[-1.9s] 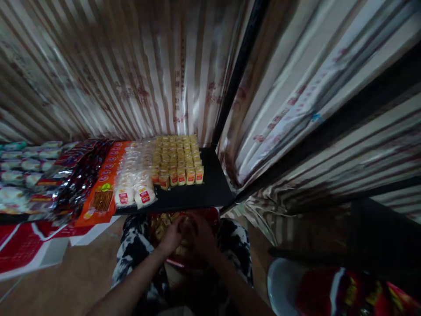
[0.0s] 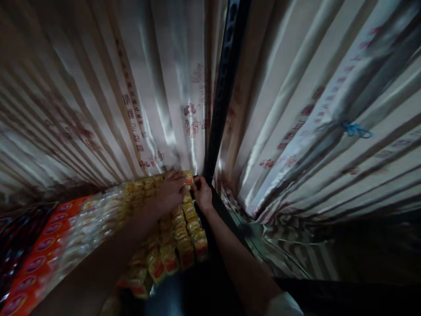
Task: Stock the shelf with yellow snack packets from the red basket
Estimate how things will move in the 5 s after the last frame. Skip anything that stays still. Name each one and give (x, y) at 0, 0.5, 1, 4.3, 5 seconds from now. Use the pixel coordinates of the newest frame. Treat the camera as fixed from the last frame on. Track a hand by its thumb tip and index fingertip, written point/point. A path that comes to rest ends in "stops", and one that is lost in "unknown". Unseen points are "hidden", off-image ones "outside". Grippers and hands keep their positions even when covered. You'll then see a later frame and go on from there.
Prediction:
yellow snack packet: (189, 181) (193, 176) (197, 182) (188, 176) (188, 176)
left hand: (187, 185)/(192, 185) (195, 183)/(195, 186) (195, 186)/(199, 184) unknown
right hand: (194, 184)/(195, 183) (195, 185)/(194, 183) (195, 187)/(194, 183) outside outside/(200, 290)

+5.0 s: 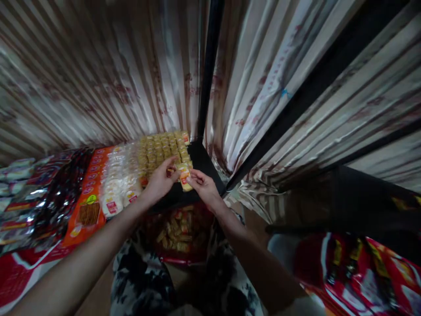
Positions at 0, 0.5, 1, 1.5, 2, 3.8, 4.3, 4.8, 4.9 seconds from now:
yellow snack packet: (185, 180) (199, 144) (189, 141) stops
left hand: (182, 173)/(180, 160) (189, 140)/(195, 133) (185, 140)/(191, 142) (187, 143)/(192, 145) (189, 143)/(190, 146) (162, 239)/(163, 226) (168, 238)/(172, 231) (172, 216)/(174, 223) (171, 218)/(173, 221)
right hand: (186, 179)/(187, 171) (200, 146)/(201, 142) (191, 145)/(193, 141) stops

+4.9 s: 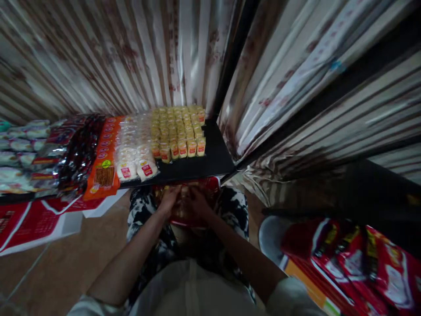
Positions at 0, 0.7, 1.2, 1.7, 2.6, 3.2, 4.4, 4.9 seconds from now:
yellow snack packet: hidden (194, 181) (204, 170) (214, 140) (210, 121) (207, 118) stops
left hand: (181, 187)/(182, 190) (190, 179)/(185, 172) (200, 173)/(192, 166) (208, 145)/(206, 138) (197, 118)/(205, 116) (206, 121)/(209, 123) (217, 128)/(223, 130) (201, 202)/(203, 208)
right hand: (184, 197)/(184, 187) (204, 178)/(192, 183) (210, 169)/(213, 158) (218, 142)/(225, 133) (210, 125)/(210, 119) (206, 123)/(206, 116) (210, 124)/(212, 117) (208, 129)/(207, 118)

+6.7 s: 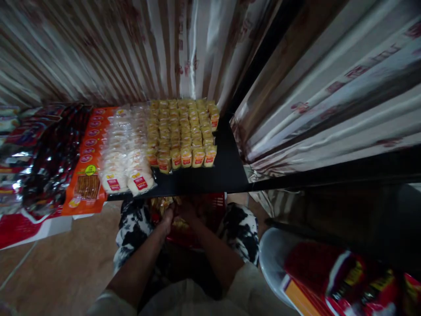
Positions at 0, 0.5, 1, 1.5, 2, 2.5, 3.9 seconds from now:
yellow snack packet: hidden hidden (192, 213) (205, 203) (228, 166) (226, 126) (218, 128)

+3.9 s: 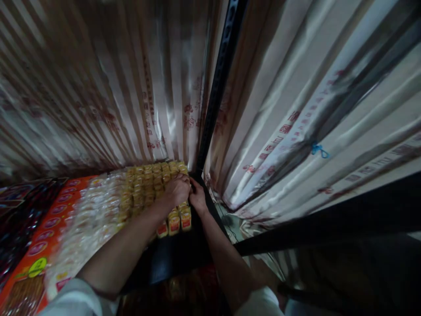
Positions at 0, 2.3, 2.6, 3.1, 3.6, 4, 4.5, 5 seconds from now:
yellow snack packet: hidden hidden (168, 304) (181, 295) (191, 236) (192, 192) (187, 188) (189, 191)
left hand: (189, 187)/(191, 189) (156, 299)/(157, 291) outside/(163, 303) (176, 315)/(178, 297) (191, 243)/(199, 227) (187, 187)/(194, 183) (181, 191)/(189, 190) (186, 193)/(192, 193)
right hand: (189, 188)/(187, 177) (159, 285)/(157, 281) (172, 300)/(170, 291) (195, 314)/(190, 300) (197, 258)/(193, 239) (195, 198)/(195, 191) (190, 191)/(190, 185) (187, 193)/(188, 185)

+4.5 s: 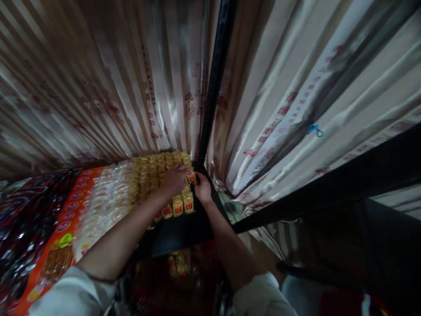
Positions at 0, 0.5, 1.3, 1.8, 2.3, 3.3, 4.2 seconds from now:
yellow snack packet: hidden hidden hidden hidden hidden (181, 271) (199, 186)
left hand: (184, 178)/(192, 178) (189, 181)/(194, 180) (153, 305)/(154, 278) (141, 302)/(147, 293) (148, 295)/(157, 278) (172, 291)/(173, 268) (192, 196)/(199, 191)
right hand: (193, 179)/(193, 173) (191, 181)/(191, 174) outside unknown

